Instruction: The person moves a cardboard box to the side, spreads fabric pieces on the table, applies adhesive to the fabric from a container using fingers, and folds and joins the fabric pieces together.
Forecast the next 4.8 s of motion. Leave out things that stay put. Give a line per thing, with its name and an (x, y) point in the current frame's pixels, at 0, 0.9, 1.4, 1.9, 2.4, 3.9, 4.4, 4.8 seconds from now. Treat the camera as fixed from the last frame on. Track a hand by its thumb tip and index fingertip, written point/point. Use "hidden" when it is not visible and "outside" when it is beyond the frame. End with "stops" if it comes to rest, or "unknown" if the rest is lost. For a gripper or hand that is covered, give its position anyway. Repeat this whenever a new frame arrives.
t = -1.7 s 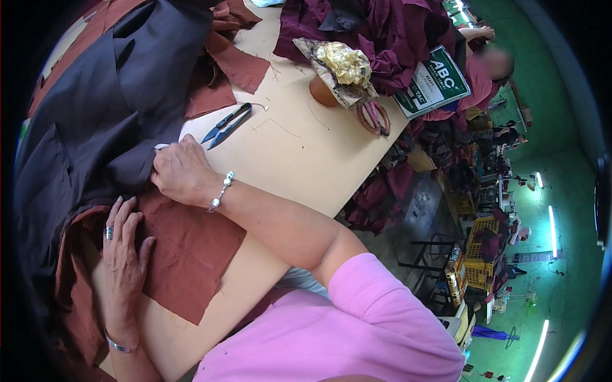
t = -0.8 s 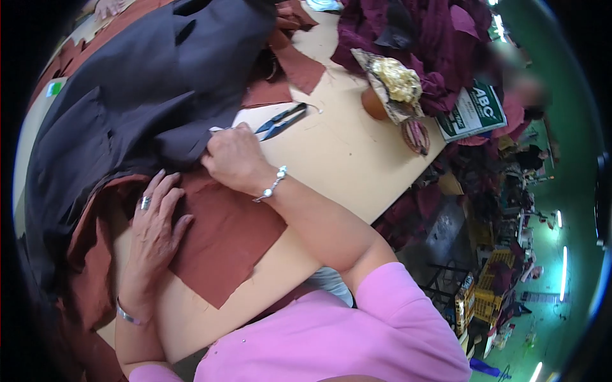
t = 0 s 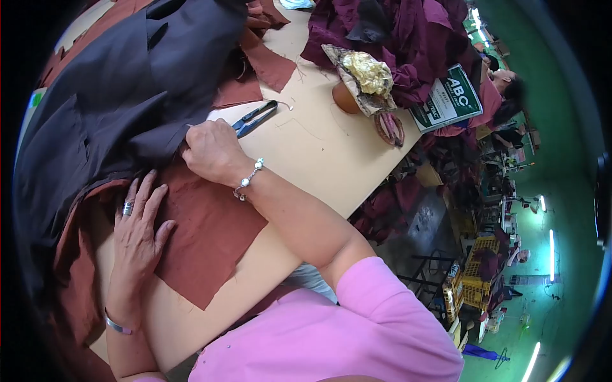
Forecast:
rust-brown fabric piece: (203, 229) (213, 225) (228, 238) (221, 238) (220, 235) (226, 243) (211, 237) (197, 222)
dark gray fabric piece: (129, 100) (71, 192) (71, 192) (71, 192) (95, 173) (112, 179) (81, 183) (81, 183)
small thin white tool: (190, 126) hidden hidden hidden hidden (241, 152) (243, 152) (330, 101)
left hand: (169, 225)/(160, 187) (179, 218)/(164, 184) (208, 252)/(218, 233) (209, 229)/(203, 205) (178, 217)/(179, 204) (193, 239)/(205, 227) (164, 223)/(160, 201) (146, 210)/(145, 190)
right hand: (188, 147)/(195, 148) (216, 174)/(222, 163) (208, 176)/(218, 169) (214, 179)/(219, 172) (214, 175)/(219, 168) (212, 179)/(218, 172) (211, 181)/(216, 172) (274, 116)/(283, 97)

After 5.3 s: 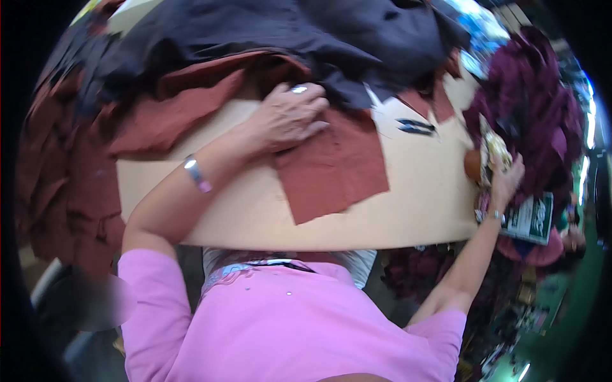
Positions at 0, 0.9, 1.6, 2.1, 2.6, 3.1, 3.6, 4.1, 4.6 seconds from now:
rust-brown fabric piece: (333, 162) (315, 157) stops
dark gray fabric piece: (287, 33) (287, 26) (263, 32) (257, 32) (261, 29) (294, 15) (295, 13) (307, 10) (291, 13)
cardboard piece with lump of dried glue: (494, 153) (494, 153) (494, 153) (494, 153) (494, 153) (493, 151) (510, 163) (461, 121) (452, 124)
left hand: (322, 126)/(319, 108) (324, 70)/(323, 64) (327, 70)/(326, 58) (321, 55)/(319, 49) (319, 57)/(319, 49) (317, 63)/(315, 57) stops
right hand: (497, 154)/(519, 154) (333, 137)/(330, 127) (325, 128)/(323, 113) (325, 123)/(322, 107) (326, 130)/(322, 110) (483, 161)/(504, 148) (516, 172)/(521, 175) (466, 130)/(486, 131) (476, 157)/(496, 149)

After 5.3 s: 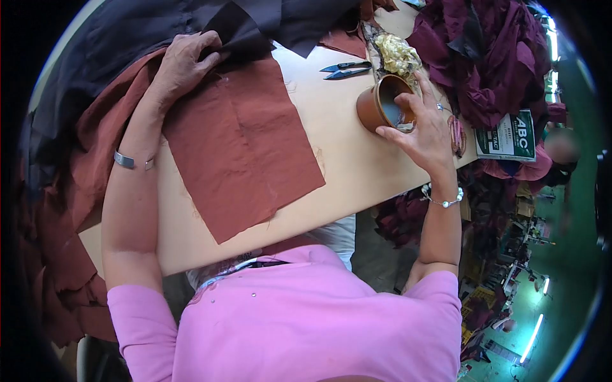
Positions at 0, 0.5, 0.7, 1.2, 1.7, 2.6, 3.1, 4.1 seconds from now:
dark gray fabric piece: (163, 24) (154, 34) (245, 27) (251, 17) (262, 19) (287, 26) (293, 36) (276, 24)
right hand: (382, 128)/(401, 94) (396, 133)/(414, 108) (393, 150)/(405, 134) (236, 83)/(215, 78) (246, 100)/(223, 101) (268, 183)/(247, 177) (274, 231)/(259, 217) (362, 131)/(368, 114)

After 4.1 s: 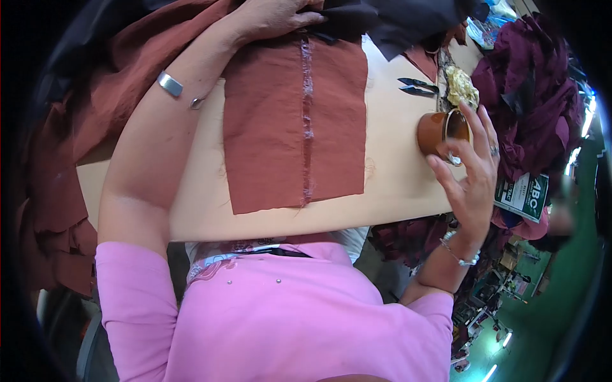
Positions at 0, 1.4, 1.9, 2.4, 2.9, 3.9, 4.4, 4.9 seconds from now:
rust-brown fabric piece: (298, 124) (298, 124) (298, 124) (298, 124) (298, 124) (298, 124) (299, 124) (323, 131)
dark gray fabric piece: (382, 19) (379, 29) (391, 38) (399, 48) (392, 33) outside outside outside
left hand: (318, 19)/(308, 12) (320, 22)/(312, 12) (318, 20)/(310, 13) (318, 21)/(309, 13) (320, 21)/(311, 14) (323, 16)/outside outside (226, 18)/(240, 9)
right hand: (433, 155)/(445, 142) (329, 124)/(311, 108) (324, 113)/(305, 97) (327, 219)/(317, 203) (339, 168)/(320, 159) (467, 102)/(478, 88) (465, 103)/(476, 100) (465, 103)/(478, 103)

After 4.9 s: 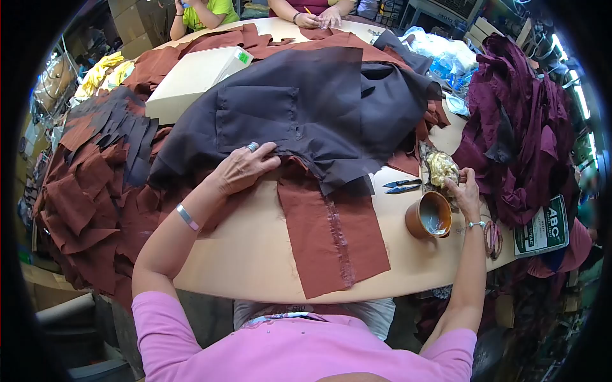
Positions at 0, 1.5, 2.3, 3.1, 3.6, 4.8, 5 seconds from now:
rust-brown fabric piece: (335, 234) (293, 208) (294, 209) (300, 190) (316, 203) (314, 188) (313, 188)
dark gray fabric piece: (292, 110) (216, 149) (219, 137) (213, 162) (225, 156) stops
left hand: (265, 164)/(272, 159) (267, 181)/(272, 150) (269, 179)/(273, 151) (265, 138)/(260, 138) (300, 214)/(304, 203) (317, 247)/(323, 235) (301, 226)/(308, 214)

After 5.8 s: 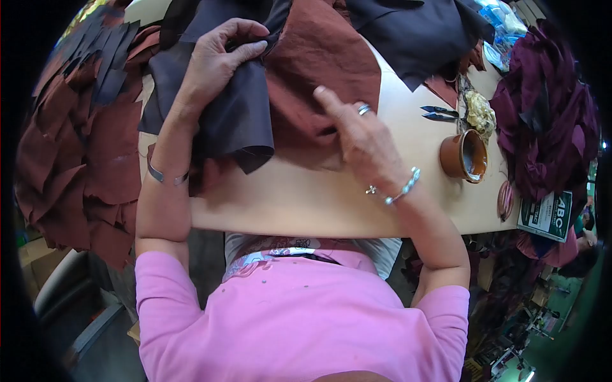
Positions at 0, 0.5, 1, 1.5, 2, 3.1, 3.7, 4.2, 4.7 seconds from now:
rust-brown fabric piece: (316, 76) (345, 66) (355, 77) (362, 133) (359, 110) (296, 91) (316, 110) (347, 132) (337, 145)
dark gray fabric piece: (225, 100) (246, 94) (259, 100) (241, 84) (229, 61) (201, 134) (147, 42) (196, 63) (182, 94)
left hand: (261, 45)/(265, 33) (271, 42)/(272, 36) (276, 49)/(277, 41) (317, 156)/(339, 141) (357, 63)/(360, 49) (110, 36)/(119, 23) outside (303, 107)/(314, 93) (261, 92)/(274, 89)
right hand: (351, 126)/(329, 85) (295, 171)/(262, 156) (398, 159)/(375, 133) (372, 154)/(390, 112) (360, 158)/(360, 113) (336, 110)/(338, 54) (339, 77)/(351, 39) (359, 75)/(371, 43) (360, 78)/(357, 47)

